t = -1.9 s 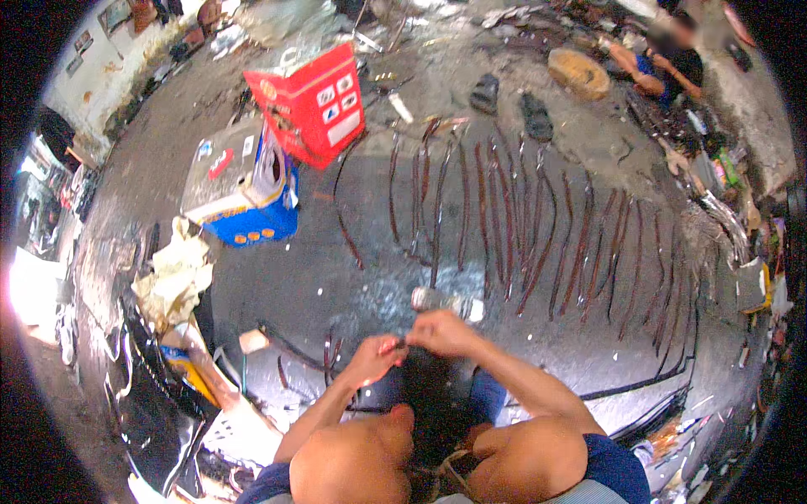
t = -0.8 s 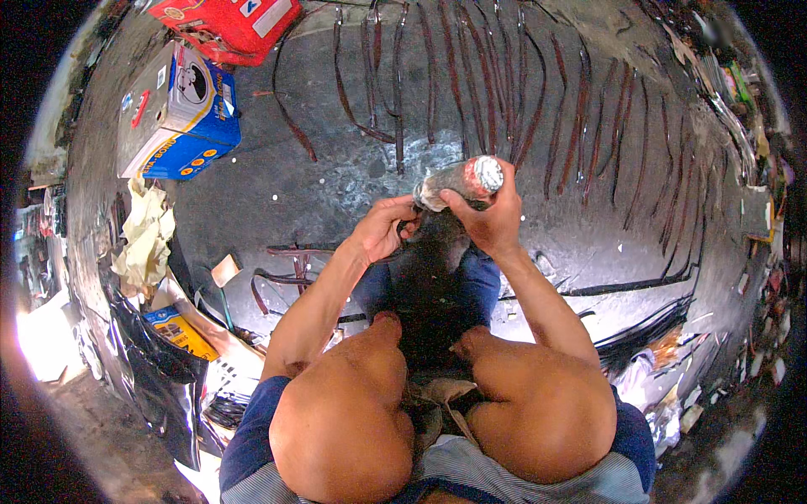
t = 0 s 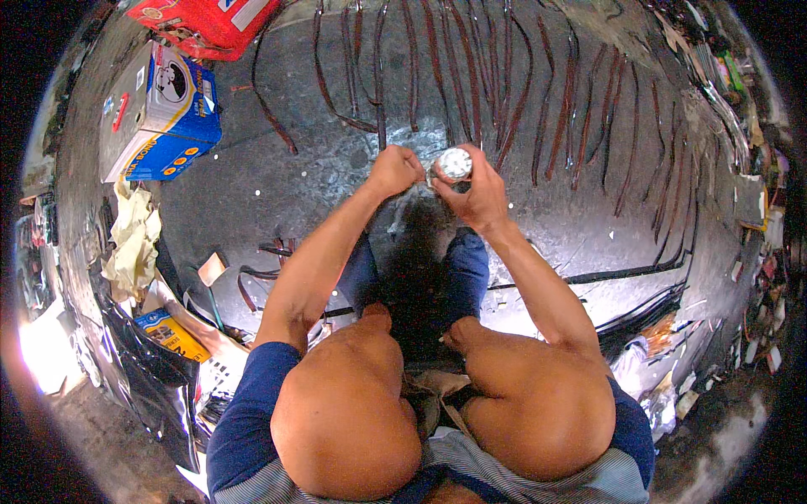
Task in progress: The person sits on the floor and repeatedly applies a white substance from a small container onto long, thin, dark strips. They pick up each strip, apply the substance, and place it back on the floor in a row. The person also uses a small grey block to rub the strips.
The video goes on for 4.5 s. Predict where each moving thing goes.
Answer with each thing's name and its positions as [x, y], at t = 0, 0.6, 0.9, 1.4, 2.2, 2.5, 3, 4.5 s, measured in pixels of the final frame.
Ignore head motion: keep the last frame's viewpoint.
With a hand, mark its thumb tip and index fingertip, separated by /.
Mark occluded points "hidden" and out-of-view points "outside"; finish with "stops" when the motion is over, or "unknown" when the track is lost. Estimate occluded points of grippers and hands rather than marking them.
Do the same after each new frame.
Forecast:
small white-topped glue bottle: [453, 168] [445, 173] [442, 172] [455, 176] [455, 176] [455, 176] [455, 176] [469, 152]
long dark brown strip: [425, 180] [372, 203] [510, 166] [632, 112] [662, 146] stops
long dark brown strip: hidden hidden hidden hidden [299, 289] [320, 294] [336, 241] [397, 168]
left hand: [419, 175]/[419, 171] [447, 187]/[444, 159] [445, 185]/[442, 160] [427, 199]/[420, 147] [277, 263]/[270, 259] [325, 261]/[327, 256] [263, 235]/[259, 215] [393, 176]/[397, 165]
right hand: [440, 184]/[462, 148] [454, 176]/[455, 171] [548, 169]/[556, 153] unknown

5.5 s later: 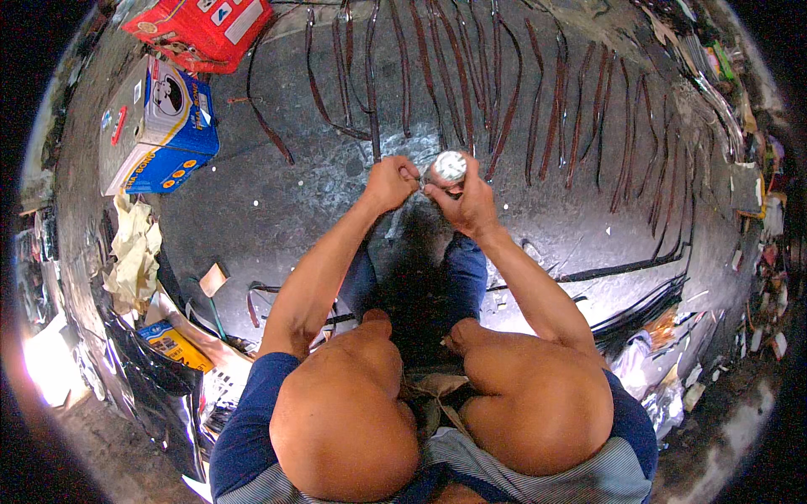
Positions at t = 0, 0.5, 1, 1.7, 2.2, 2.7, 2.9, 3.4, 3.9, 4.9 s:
small white-topped glue bottle: [448, 170] [434, 171] [433, 173] [431, 169] [431, 169] [431, 169] [431, 169] [431, 169] [431, 169] [443, 164]
long dark brown strip: [417, 180] [334, 233] [510, 164] [592, 8] [559, 60] stops
long dark brown strip: hidden hidden [267, 292] [267, 292] [263, 296] [392, 255] [385, 248] [369, 248] [280, 241] [304, 231]
left hand: [415, 187]/[413, 173] [443, 191]/[434, 155] [438, 188]/[432, 163] [330, 271]/[307, 244] [306, 309]/[305, 293] [373, 261]/[377, 252] [380, 250]/[386, 242] [302, 258]/[303, 261] [382, 233]/[380, 223] [410, 199]/[420, 185]
right hand: [429, 189]/[457, 154] [451, 181]/[448, 172] [567, 162]/[574, 138] outside [565, 116]/[565, 113] [408, 239]/[397, 235] [393, 253]/[392, 255] [441, 245]/[445, 250] [414, 238]/[422, 241] [430, 179]/[459, 149]

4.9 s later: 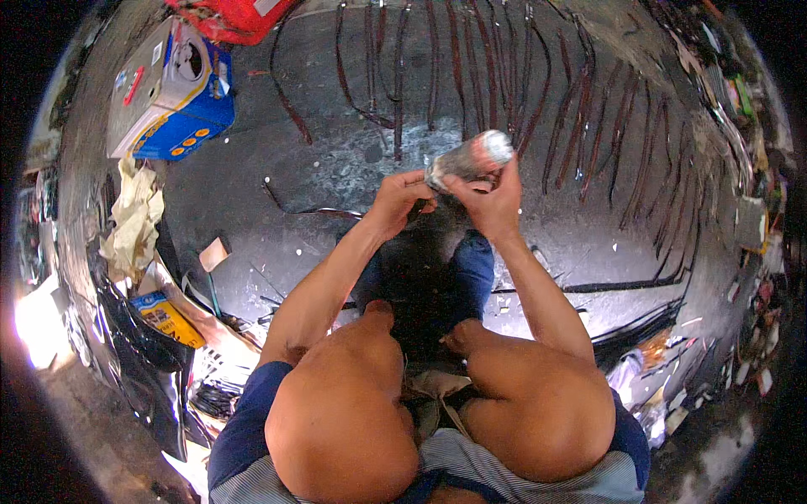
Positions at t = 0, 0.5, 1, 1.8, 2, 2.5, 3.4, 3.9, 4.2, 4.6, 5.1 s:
small white-topped glue bottle: [469, 161] [523, 167] [459, 170] [451, 176] [461, 172] [457, 179] [453, 167] stops
long dark brown strip: [318, 212] [328, 212] [335, 210] [568, 172] [679, 166] outside [327, 52] stops
small grey rubbing pad: [534, 264] [534, 264] [534, 264] [534, 264] [534, 264] [534, 264] [534, 264] [534, 264] [534, 264] [545, 264] [547, 299]
left hand: [429, 192]/[439, 179] [435, 181]/[434, 167] [455, 187]/[460, 149] [460, 190]/[457, 163] [465, 188]/[462, 158] [450, 208]/[441, 158] [408, 253]/[403, 232] [263, 345]/[322, 349] [236, 335]/[259, 287] [479, 261]/[487, 233] [548, 278]/[548, 276]
right hand: [454, 174]/[485, 148] [502, 177]/[530, 160] [453, 191]/[471, 160] [651, 194]/[653, 164] unknown

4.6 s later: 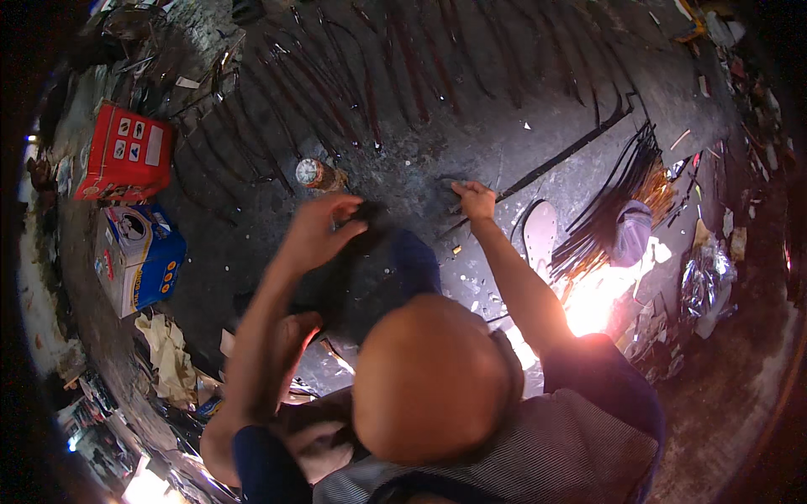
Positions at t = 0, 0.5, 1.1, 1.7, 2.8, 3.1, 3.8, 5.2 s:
small grey rubbing pad: [456, 188] [429, 219] [435, 245] [462, 195] [410, 202] [428, 197] [353, 184] [333, 222]
left hand: [353, 231]/[348, 207] [437, 200]/[441, 198] [433, 230]/[434, 223] [419, 226]/[416, 216] [393, 213]/[390, 203] [416, 208]/[415, 197] [378, 200]/[369, 192] [258, 220]/[253, 211]
right hand: [445, 185]/[450, 193] [430, 234]/[424, 213] [437, 249]/[429, 228] [460, 211]/[462, 194] [401, 208]/[410, 192] [423, 193]/[434, 177] [370, 168]/[383, 123] [354, 217]/[341, 208]

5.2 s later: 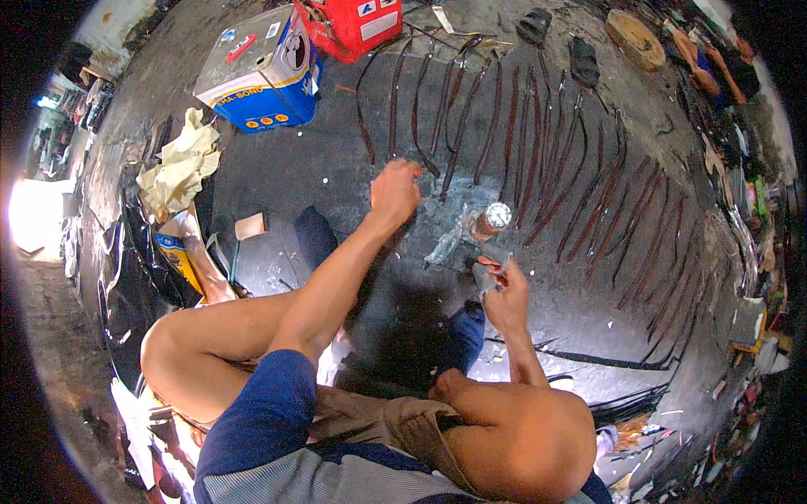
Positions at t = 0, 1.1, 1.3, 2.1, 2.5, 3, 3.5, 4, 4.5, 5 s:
long dark brown strip: [416, 113] [632, 288] [677, 347] [526, 285] [528, 275] [527, 279] [473, 249] [441, 262] [434, 270] [434, 270]
small grey rubbing pad: [489, 275] [679, 448] [639, 368] [516, 280] [521, 271] [520, 276] [502, 295] [525, 344] [520, 356] [512, 314]
left hand: [411, 185]/[415, 174] [745, 326]/[755, 315] [669, 324]/[668, 317] [512, 259]/[509, 253] [501, 253]/[506, 245] [500, 251]/[501, 247] [448, 196]/[448, 197] [355, 168]/[357, 172] [382, 169]/[363, 154] [352, 155]/[353, 153]
right hand: [488, 279]/[486, 262] [695, 429]/[721, 410] [646, 351]/[682, 322] [507, 282]/[520, 281] [513, 274]/[520, 260] [513, 278]/[519, 269] [504, 298]/[508, 286] [521, 346]/[531, 349] [522, 358]/[530, 355] [503, 314]/[514, 293]

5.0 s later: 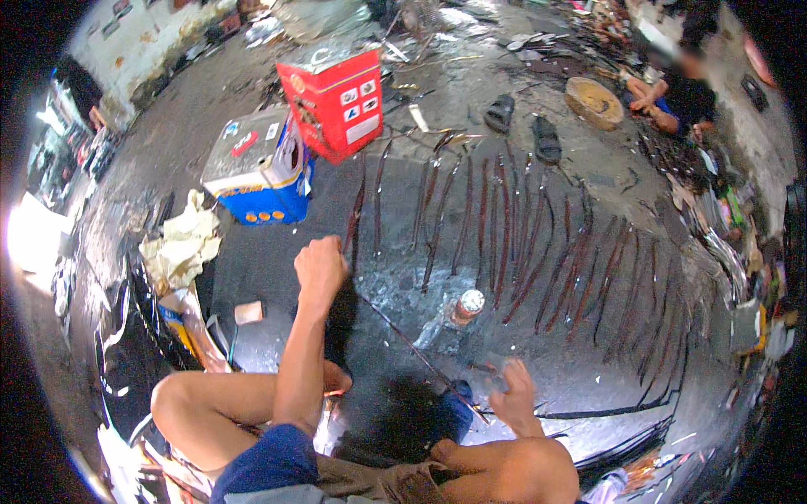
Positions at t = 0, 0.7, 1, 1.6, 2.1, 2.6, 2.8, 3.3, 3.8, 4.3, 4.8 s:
long dark brown strip: [377, 202] [377, 202] [377, 202] [377, 202] [377, 202] [377, 202] [377, 202] [375, 185] [419, 271] [488, 346] [490, 344]
long dark brown strip: [356, 212] [500, 349] [507, 350] [511, 351] [440, 333] [412, 337] [402, 314] stops
small grey rubbing pad: [494, 383] [483, 343] [486, 342] [488, 342] [494, 396] [516, 420] [513, 413] [518, 401] [460, 312] [480, 342] [485, 344]
left hand: [342, 253]/[343, 252] [470, 330]/[469, 322] [474, 326]/[473, 318] [471, 321]/[471, 314] [355, 254]/[356, 257] [340, 272]/[336, 269] [369, 256]/[371, 244] [373, 248]/[376, 244] [448, 308]/[445, 292] [471, 327]/[467, 320] [467, 326]/[467, 322]
right hand: [486, 383]/[494, 364] [472, 353]/[481, 334] [475, 353]/[484, 333] [480, 351]/[486, 340] [485, 395]/[495, 392] [513, 423]/[518, 421] [517, 413]/[534, 401] [514, 402]/[527, 384] [445, 334]/[460, 306] [471, 350]/[480, 334] [476, 348]/[484, 337]

